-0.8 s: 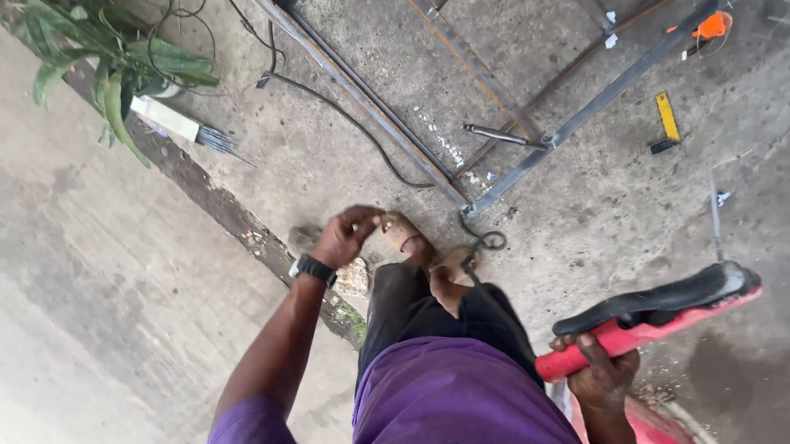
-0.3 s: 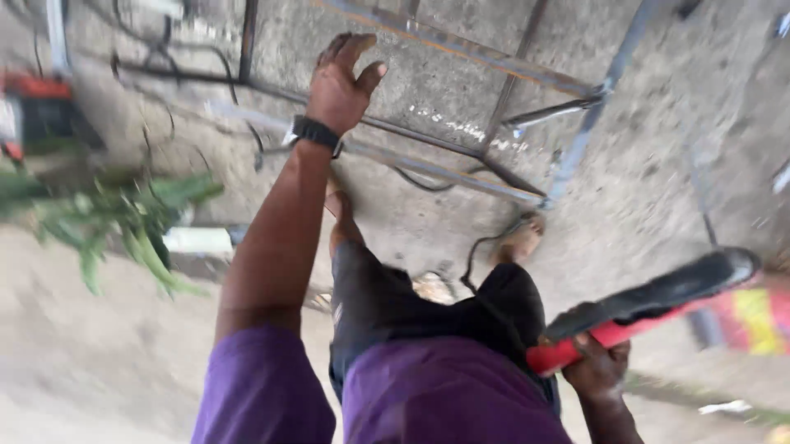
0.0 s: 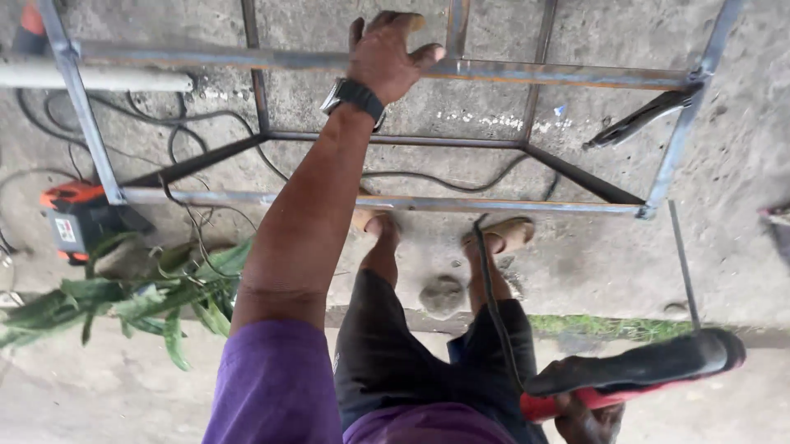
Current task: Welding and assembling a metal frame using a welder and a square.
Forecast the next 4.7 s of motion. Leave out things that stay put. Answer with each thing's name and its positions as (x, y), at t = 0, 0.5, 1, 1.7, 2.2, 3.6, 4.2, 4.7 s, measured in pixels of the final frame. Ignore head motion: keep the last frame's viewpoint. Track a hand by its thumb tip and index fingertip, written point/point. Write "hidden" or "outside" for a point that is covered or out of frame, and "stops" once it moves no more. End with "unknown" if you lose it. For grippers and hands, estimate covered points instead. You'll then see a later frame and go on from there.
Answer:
red and black welding electrode holder: (632, 375) (579, 356) (622, 325) (578, 289) (567, 297) (560, 303) (560, 301) (552, 309)
left hand: (440, 53)/(423, 23) (449, 52)/(442, 46) unknown
right hand: (563, 392)/(571, 370) (510, 371)/(515, 352) (553, 336)/(558, 331) (560, 295)/(551, 287) (562, 297)/(544, 293) (571, 295)/(557, 288) (569, 295)/(555, 292) (561, 306)/(544, 301)

